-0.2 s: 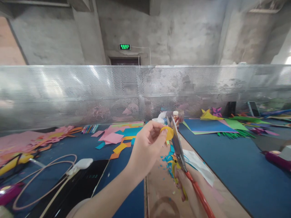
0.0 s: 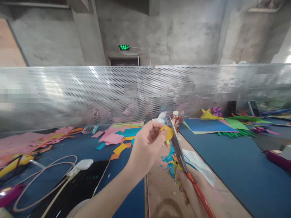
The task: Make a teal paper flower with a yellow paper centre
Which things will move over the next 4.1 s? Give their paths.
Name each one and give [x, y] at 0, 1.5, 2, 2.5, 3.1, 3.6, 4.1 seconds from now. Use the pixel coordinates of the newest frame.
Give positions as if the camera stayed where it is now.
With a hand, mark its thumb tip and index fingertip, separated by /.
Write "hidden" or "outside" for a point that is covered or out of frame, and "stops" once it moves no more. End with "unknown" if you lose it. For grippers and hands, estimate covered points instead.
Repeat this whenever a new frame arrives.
left hand: [167, 129]/[167, 131] [167, 128]/[165, 127] [167, 129]/[166, 122] [166, 129]/[165, 128] stops

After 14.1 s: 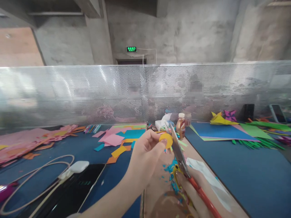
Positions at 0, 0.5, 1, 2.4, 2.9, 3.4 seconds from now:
red and yellow handled scissors: [186, 172] [186, 173] [186, 172] hidden [184, 173] [195, 158]
yellow paper circle: [166, 140] [166, 141] [166, 141] [162, 139] [160, 137] [154, 138]
left hand: [166, 139]/[163, 143] [166, 139]/[163, 143] [166, 139]/[162, 143] [163, 136]/[160, 139] [163, 133]/[160, 137] [157, 139]/[156, 138]
right hand: [183, 170]/[178, 176] [177, 170]/[182, 184] [178, 176]/[175, 172] unknown

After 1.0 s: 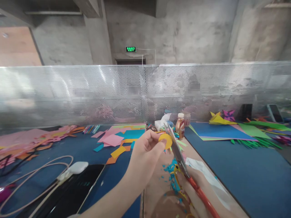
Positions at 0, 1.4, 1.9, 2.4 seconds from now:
red and yellow handled scissors: [186, 172] hidden [184, 173] [195, 158]
yellow paper circle: [165, 141] [162, 138] [160, 137] [153, 138]
left hand: [165, 139]/[162, 143] [163, 136]/[160, 139] [163, 133]/[159, 137] [157, 139]/[156, 138]

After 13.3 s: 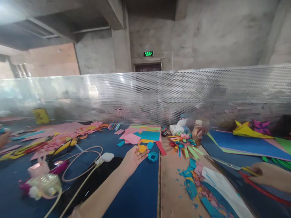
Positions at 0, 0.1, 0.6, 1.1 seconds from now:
yellow paper circle: [142, 148] [143, 149] [140, 148] [146, 153]
teal paper flower: [153, 156] [153, 156] [153, 156] [148, 153]

